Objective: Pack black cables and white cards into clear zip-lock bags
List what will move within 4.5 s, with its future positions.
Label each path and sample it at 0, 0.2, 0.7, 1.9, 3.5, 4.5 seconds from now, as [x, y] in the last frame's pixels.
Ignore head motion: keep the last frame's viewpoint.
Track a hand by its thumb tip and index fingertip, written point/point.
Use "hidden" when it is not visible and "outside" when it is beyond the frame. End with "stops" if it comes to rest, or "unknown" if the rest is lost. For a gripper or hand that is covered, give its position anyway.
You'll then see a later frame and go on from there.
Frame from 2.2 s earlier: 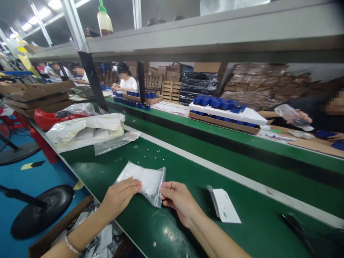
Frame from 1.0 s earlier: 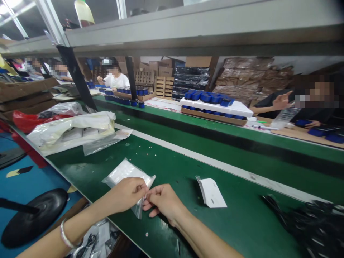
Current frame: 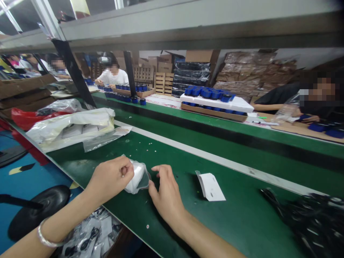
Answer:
long clear pack of zip-lock bags: [135, 176] [136, 176] [129, 176] [124, 171] [127, 149] [162, 156]
stack of small clear zip-lock bags: hidden hidden [140, 178] [143, 173] outside [221, 239]
stack of folded white cards: [211, 186] [211, 186] [211, 186] [211, 186] [211, 186] [221, 188]
left hand: [128, 169]/[125, 175] [136, 171]/[134, 180] [138, 193]/[143, 160] [139, 185]/[140, 159] [138, 159]/[132, 142] [212, 178]/[207, 166]
right hand: [153, 184]/[149, 176] [148, 184]/[145, 182] [145, 180]/[148, 180] [150, 171]/[152, 168] [239, 241]/[234, 248] outside/[225, 235]

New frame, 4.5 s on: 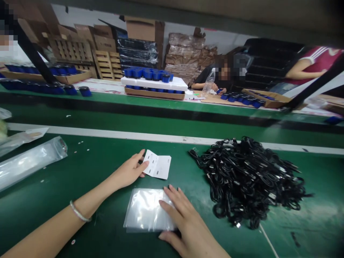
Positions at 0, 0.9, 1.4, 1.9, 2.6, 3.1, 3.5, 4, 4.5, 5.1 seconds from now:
stack of small clear zip-lock bags: [150, 210] [153, 206] [148, 210] [142, 209] stops
small clear zip-lock bag: hidden hidden [156, 211] [139, 212] [135, 206] [126, 205] [124, 206] [125, 209] [114, 182] [106, 174]
folded white printed card: hidden hidden hidden hidden hidden hidden hidden [155, 167] [164, 178] [123, 231]
left hand: [147, 159]/[146, 149] [142, 217]/[147, 215] [147, 241]/[147, 233] [139, 231]/[141, 233] [135, 228]/[133, 241] [119, 216]/[116, 237] [117, 212]/[119, 232] [118, 214]/[118, 235] [107, 191]/[115, 201] [101, 192]/[107, 200]
right hand: [165, 233]/[159, 203] [175, 223]/[174, 207] [164, 213]/[176, 202] [142, 230]/[157, 222] [146, 230]/[137, 227] [153, 189]/[151, 179] [152, 157]/[161, 153] [143, 162]/[150, 157] [160, 174]/[160, 176] [113, 245]/[129, 216]

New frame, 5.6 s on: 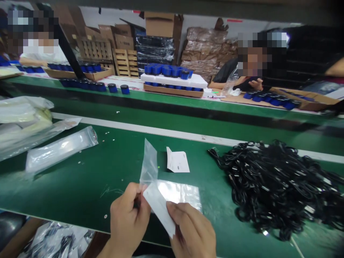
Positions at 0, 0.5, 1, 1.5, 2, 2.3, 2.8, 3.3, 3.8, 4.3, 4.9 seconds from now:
small clear zip-lock bag: [149, 166] [158, 181] [163, 196] [162, 234] [165, 218] [165, 218] [169, 213] [171, 213] [174, 217] [173, 221] [173, 196]
folded white printed card: [160, 208] [171, 204] [157, 194] [153, 241] [160, 228] [160, 228] [167, 224] [169, 221] [168, 223] [167, 226] [175, 190]
left hand: [145, 189]/[147, 195] [161, 202]/[165, 210] [157, 212]/[162, 216] [163, 221]/[144, 236] [164, 206]/[159, 225] [165, 203]/[157, 229] [165, 201]/[154, 224] [165, 201]/[154, 223] [166, 206]/[164, 219] [166, 209]/[164, 219] [166, 201]/[166, 188]
right hand: [175, 218]/[164, 208] [173, 215]/[165, 222] [166, 203]/[172, 214] [166, 223]/[178, 225] [175, 198]/[182, 213] [174, 198]/[181, 213] [175, 202]/[172, 201] [184, 196]/[177, 190] [193, 202]/[177, 203] [178, 216]/[181, 229] [190, 185]/[189, 194]

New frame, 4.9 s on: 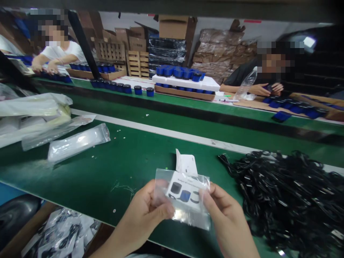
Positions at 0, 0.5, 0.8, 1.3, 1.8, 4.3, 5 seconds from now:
small clear zip-lock bag: [182, 199] [180, 202] [175, 197] [144, 168] [160, 191] [83, 168] [132, 154]
folded white printed card: [185, 193] [186, 199] [180, 198] [213, 182] [210, 178] stops
long empty clear plastic bag: [58, 132] [58, 132] [58, 132] [58, 132] [58, 132] [38, 127] [44, 141]
left hand: [175, 203]/[175, 190] [172, 206]/[169, 221] [166, 198]/[163, 213] [143, 179]/[139, 194] [156, 199]/[152, 215] [54, 118]/[52, 117] [117, 167]/[115, 174]
right hand: [200, 190]/[199, 199] [201, 196]/[198, 209] [188, 201]/[188, 210] [223, 181]/[222, 189] [180, 201]/[187, 175] [72, 169]/[91, 159] [127, 148]/[122, 155]

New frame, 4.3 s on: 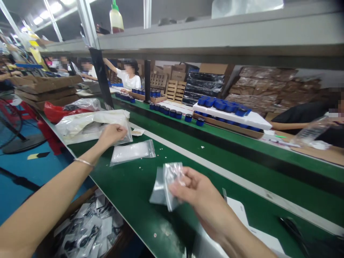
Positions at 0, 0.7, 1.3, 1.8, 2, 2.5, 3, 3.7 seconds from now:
small clear zip-lock bag: [168, 185] [191, 180] hidden hidden hidden hidden hidden hidden
small clear zip-lock bag: hidden hidden hidden hidden hidden hidden [226, 257] outside
long empty clear plastic bag: [121, 134] [169, 162] [178, 175] hidden hidden hidden [156, 144] [156, 144]
left hand: [129, 129]/[127, 127] [187, 192]/[185, 199] [182, 181]/[178, 189] unknown
right hand: [167, 185]/[168, 177] [187, 173]/[182, 178] [190, 183]/[180, 176] unknown

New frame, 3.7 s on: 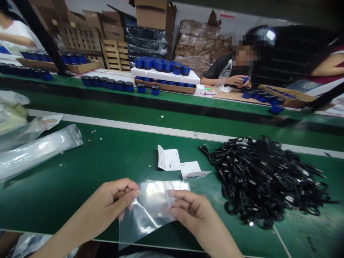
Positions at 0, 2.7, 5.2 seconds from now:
small clear zip-lock bag: [146, 214] [144, 195] hidden
left hand: [140, 192]/[136, 204] [142, 205]/[137, 224] unknown
right hand: [168, 209]/[165, 195] [207, 179]/[202, 179] [182, 185]/[176, 178]

